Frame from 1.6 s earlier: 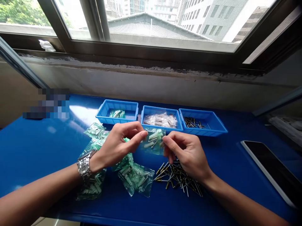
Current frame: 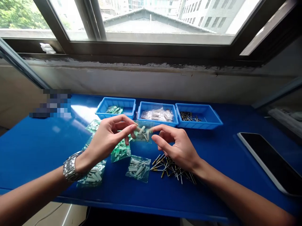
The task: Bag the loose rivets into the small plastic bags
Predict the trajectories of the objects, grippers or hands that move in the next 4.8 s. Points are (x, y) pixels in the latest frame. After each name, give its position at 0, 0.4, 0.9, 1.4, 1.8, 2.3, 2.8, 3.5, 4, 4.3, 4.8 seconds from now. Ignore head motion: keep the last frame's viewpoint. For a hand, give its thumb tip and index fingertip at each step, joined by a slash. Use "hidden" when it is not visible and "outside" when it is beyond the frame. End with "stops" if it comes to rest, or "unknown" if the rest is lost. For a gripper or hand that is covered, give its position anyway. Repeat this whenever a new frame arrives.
small green plastic bag of white parts: (143, 132) (150, 129) (148, 131) (150, 133) (150, 133) (149, 135) (148, 133) (150, 138) (119, 109) stops
small green plastic bag of white parts: (138, 169) (138, 169) (138, 169) (138, 169) (138, 169) (138, 169) (138, 169) (138, 169) (138, 169) (138, 169) (143, 135)
left hand: (140, 127)/(138, 130) (148, 132)/(145, 134) (146, 132)/(143, 134) (141, 134)/(145, 128) (141, 134)/(144, 128) (145, 133)/(140, 138) (144, 133)/(140, 137) (144, 133)/(140, 143) (116, 107)/(115, 104) (142, 190)/(148, 170) (146, 130)/(146, 132)
right hand: (151, 136)/(148, 135) (156, 129)/(157, 136) (154, 132)/(151, 132) (161, 136)/(155, 128) (160, 137)/(154, 127) (155, 134)/(160, 144) (155, 134)/(152, 135) (156, 134)/(159, 148) (158, 134)/(155, 146) (158, 134)/(156, 146) (162, 127)/(158, 135)

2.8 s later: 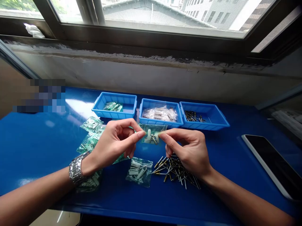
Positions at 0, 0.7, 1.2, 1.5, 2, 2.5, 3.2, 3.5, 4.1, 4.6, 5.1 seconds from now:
small green plastic bag of white parts: (152, 135) (154, 141) (119, 106) stops
small green plastic bag of white parts: (140, 171) (140, 171) (140, 171) (140, 171) (146, 137) (155, 132) (152, 131) (152, 130) (151, 134) (151, 132) (151, 137)
left hand: (148, 135)/(143, 140) (148, 136)/(143, 146) (115, 104)/(114, 101) (144, 197)/(151, 174) (150, 132)/(150, 134) (152, 130)/(149, 135) (147, 132)/(149, 131) (142, 132)/(148, 126) (148, 133)/(140, 139) (147, 131)/(142, 137) (146, 134)/(143, 141)
right hand: (160, 136)/(156, 137) (161, 137)/(164, 152) (165, 137)/(160, 150) (165, 137)/(161, 150) (168, 129)/(163, 137) (162, 130)/(162, 134) (163, 134)/(159, 130) (162, 136)/(160, 122) (157, 136)/(161, 143) (158, 136)/(157, 138) (158, 137)/(157, 143)

